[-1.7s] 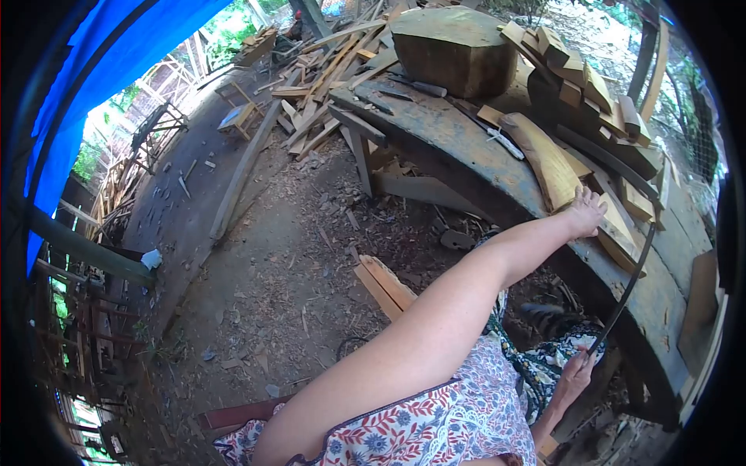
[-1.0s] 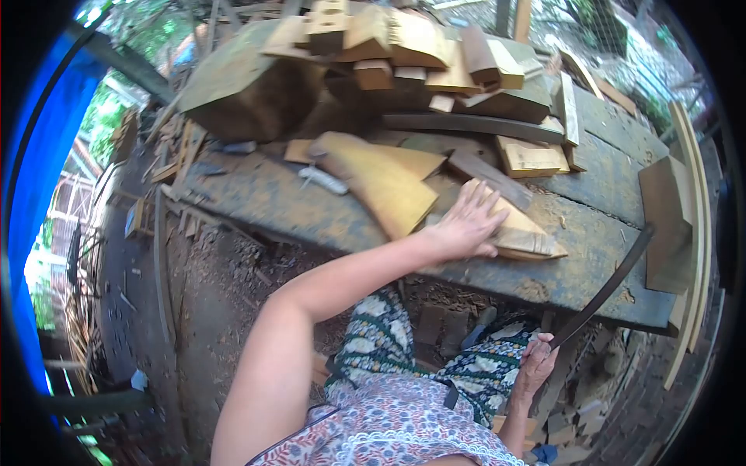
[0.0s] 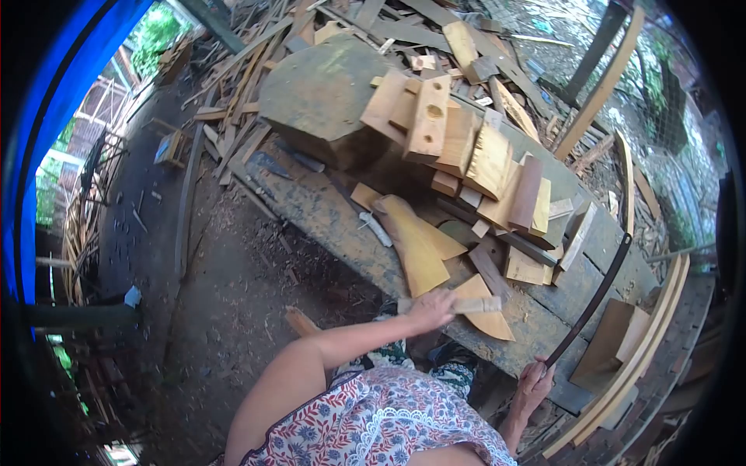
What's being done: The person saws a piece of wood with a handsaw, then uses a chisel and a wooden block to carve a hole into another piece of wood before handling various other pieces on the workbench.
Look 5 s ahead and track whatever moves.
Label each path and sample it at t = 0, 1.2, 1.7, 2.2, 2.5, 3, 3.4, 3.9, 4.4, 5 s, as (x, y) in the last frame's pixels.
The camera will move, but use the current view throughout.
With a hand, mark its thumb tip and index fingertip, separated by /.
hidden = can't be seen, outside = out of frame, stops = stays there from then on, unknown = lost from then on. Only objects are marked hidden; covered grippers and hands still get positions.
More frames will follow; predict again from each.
thin flat grey-brown wood strip: (452, 305) (395, 222) stops
chisel with pale wooden handle: (302, 157) (301, 157) (268, 169) (215, 169) (235, 176) (492, 276) (558, 319) (489, 255) (621, 353) (596, 365)
angled wood piece with three holes: (430, 115) (430, 115) (430, 115) (429, 149) (478, 293) (530, 321) (536, 311) stops
yellow rectangular wooden block: (541, 206) (541, 206) (541, 206) (541, 206) (541, 206) (541, 206) (541, 206) (553, 212) (628, 396) (611, 429)
left hand: (449, 314)/(451, 298) (322, 158)/(326, 168) (261, 175)/(269, 178) (173, 178)/(182, 175) (179, 154)/(202, 147) (550, 304)/(509, 237) (604, 334)/(573, 287) (466, 191)/(468, 202) (611, 358)/(614, 346) (592, 376)/(601, 370)
right hand: (541, 362)/(536, 358) (404, 255)/(412, 254) (425, 148)/(424, 162) (435, 192)/(423, 195) (495, 327)/(486, 321) (559, 342)/(550, 338) (564, 286)/(582, 273) (550, 232)/(563, 219) (612, 404)/(610, 392) (603, 424)/(608, 419)

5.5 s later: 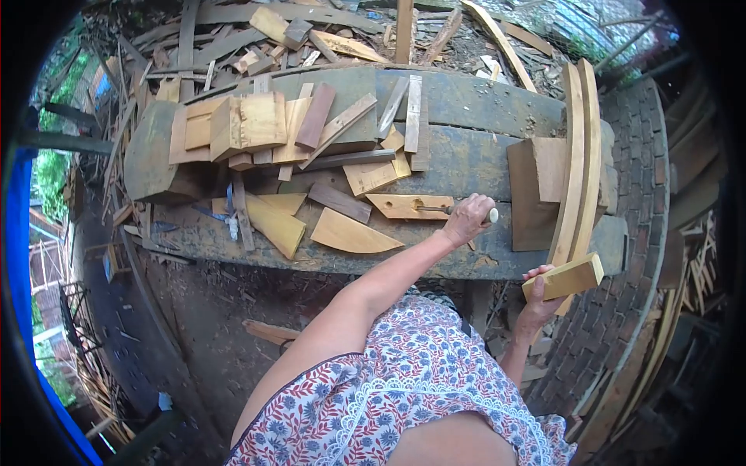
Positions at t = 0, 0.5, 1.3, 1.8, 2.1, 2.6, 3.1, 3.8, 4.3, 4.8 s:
chisel with pale wooden handle: (462, 211) (456, 204) (442, 195) (401, 187) (389, 189) (429, 182) (463, 213) (416, 183) stops
yellow rectangular wooden block: (564, 278) (500, 222) (501, 217) (408, 169) (401, 177) (494, 178) (528, 230) (471, 167) (360, 182) (440, 178)
left hand: (490, 219)/(491, 206) (483, 209)/(478, 196) (460, 195)/(453, 183) (422, 185)/(406, 172) (414, 186)/(395, 172) (440, 188)/(430, 180) (482, 226)/(479, 213) (431, 186)/(417, 176) (411, 186)/(399, 171) (428, 188)/(419, 178)
right hand: (538, 274)/(553, 267) (492, 237)/(508, 230) (481, 233)/(504, 218) (417, 195)/(430, 156) (412, 200)/(417, 162) (477, 208)/(498, 186) (497, 247)/(516, 236) (456, 200)/(479, 170) (381, 204)/(384, 161) (444, 216)/(455, 185)

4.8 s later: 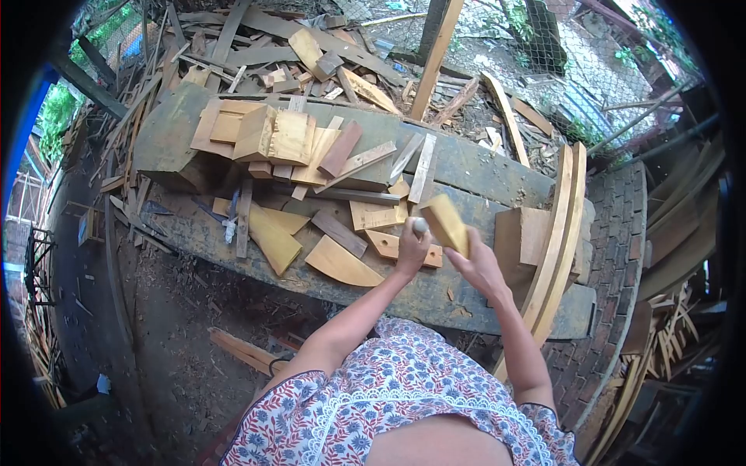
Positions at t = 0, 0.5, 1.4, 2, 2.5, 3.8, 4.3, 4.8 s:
chisel with pale wooden handle: (418, 228) (455, 257) (405, 217) (407, 226) (451, 257) (403, 241) (429, 256) (452, 269)
yellow rectangular wooden block: (446, 225) (511, 279) (441, 203) (406, 199) (516, 268) (412, 227) (397, 220) (503, 281)
left hand: (429, 234)/(423, 224) (468, 270)/(468, 257) (417, 224)/(407, 211) (416, 232)/(405, 222) (463, 265)/(460, 251) (414, 237)/(403, 227) (404, 238)/(396, 227) (465, 277)/(468, 266)
right hand: (446, 256)/(458, 233) (492, 293)/(510, 285) (450, 225)/(466, 198) (418, 232)/(428, 199) (498, 280)/(515, 271) (423, 240)/(435, 210) (410, 249)/(421, 219) (484, 296)/(502, 285)

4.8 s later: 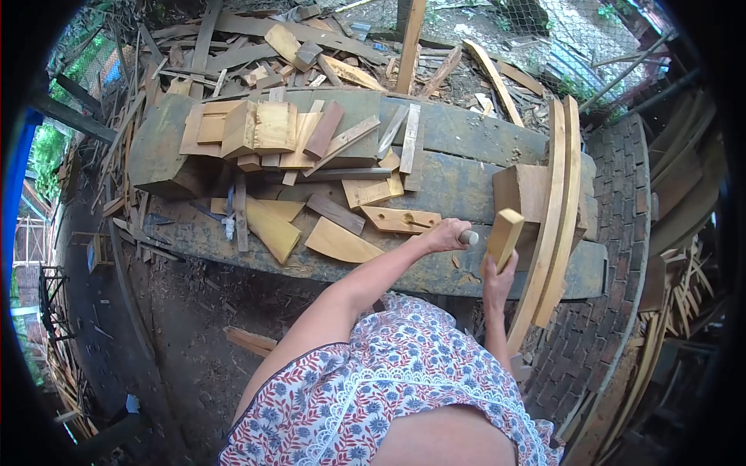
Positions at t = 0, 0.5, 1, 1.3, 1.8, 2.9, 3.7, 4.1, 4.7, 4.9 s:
chisel with pale wooden handle: (450, 233) (450, 235) (419, 196) hidden hidden (448, 232) (399, 204) (420, 214) (448, 228) (454, 228)
yellow rectangular wooden block: (502, 239) (495, 261) (475, 191) (387, 190) (389, 199) (501, 253) (399, 187) (416, 208) (486, 253) (504, 251)
left hand: (465, 240)/(466, 229) (464, 249)/(464, 241) (430, 205)/(421, 191) (402, 204)/(391, 192) (400, 206)/(393, 198) (460, 249)/(462, 239) (412, 207)/(399, 195) (415, 208)/(405, 195) (468, 242)/(468, 231) (469, 241)/(469, 230)
right hand: (484, 255)/(502, 243) (482, 273)/(494, 266) (466, 215)/(484, 192) (403, 212)/(410, 181) (403, 219)/(411, 189) (487, 266)/(502, 258) (419, 211)/(421, 176) (432, 229)/(436, 198) (482, 266)/(495, 259) (486, 264)/(496, 258)

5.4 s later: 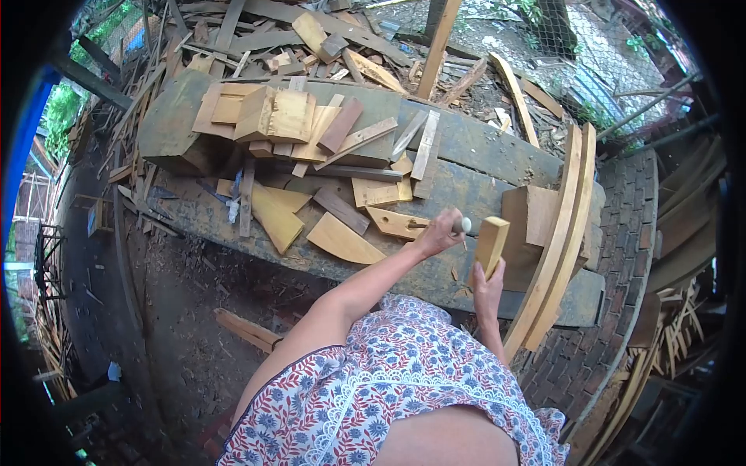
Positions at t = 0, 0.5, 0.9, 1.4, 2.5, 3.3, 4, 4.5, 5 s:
chisel with pale wooden handle: (449, 226) (438, 217) (428, 209) (415, 199) (434, 191) (443, 198) (450, 227) (450, 229) (441, 236)
yellow rectangular wooden block: (490, 247) (395, 209) (412, 209) (506, 245) (486, 265) (474, 273) (477, 254) (502, 257) (471, 265)
left hand: (460, 233)/(458, 219) (412, 224)/(407, 209) (422, 224)/(422, 215) (428, 203)/(422, 194) (451, 198)/(438, 186) (462, 203)/(453, 195) (470, 244)/(472, 232) (466, 245)/(468, 234) (459, 247)/(457, 234)
right hand: (476, 263)/(490, 254) (406, 238)/(422, 207) (420, 239)/(437, 211) (495, 263)/(506, 256) (475, 275)/(488, 269) (463, 278)/(469, 279) (470, 261)/(484, 264) (483, 257)/(490, 262) (460, 276)/(468, 274)

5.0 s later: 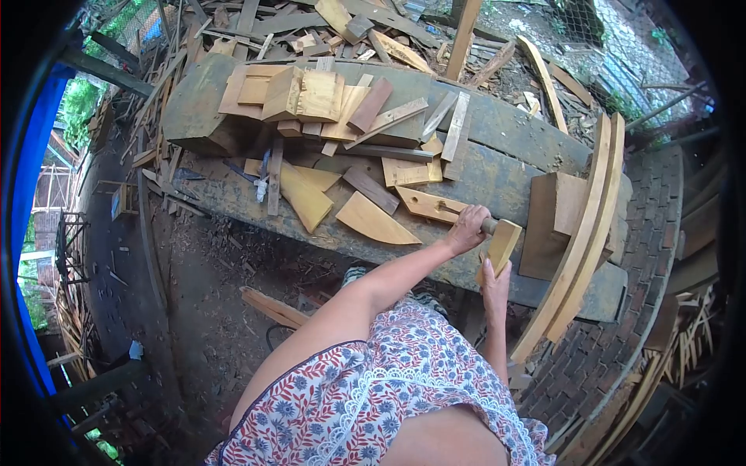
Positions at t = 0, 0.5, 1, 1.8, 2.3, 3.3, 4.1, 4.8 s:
chisel with pale wooden handle: (471, 219) (475, 219) (475, 222) (477, 233) (477, 230) (410, 186) (422, 181) (480, 222)
yellow rectangular wooden block: (500, 249) (507, 252) (530, 249) (514, 261) (526, 257) (415, 151) (490, 180) (532, 254)
left hand: (488, 231)/(487, 218) (496, 232)/(490, 219) (495, 234)/(490, 222) (493, 245)/(493, 234) (495, 242)/(494, 232) (426, 184)/(406, 178) (437, 184)/(430, 179) (496, 239)/(498, 225)
right hand: (489, 260)/(497, 259) (501, 262)/(512, 259) (509, 258)/(520, 255) (505, 274)/(517, 267) (513, 268)/(522, 264) (427, 184)/(442, 155) (481, 207)/(495, 188) (507, 266)/(523, 260)

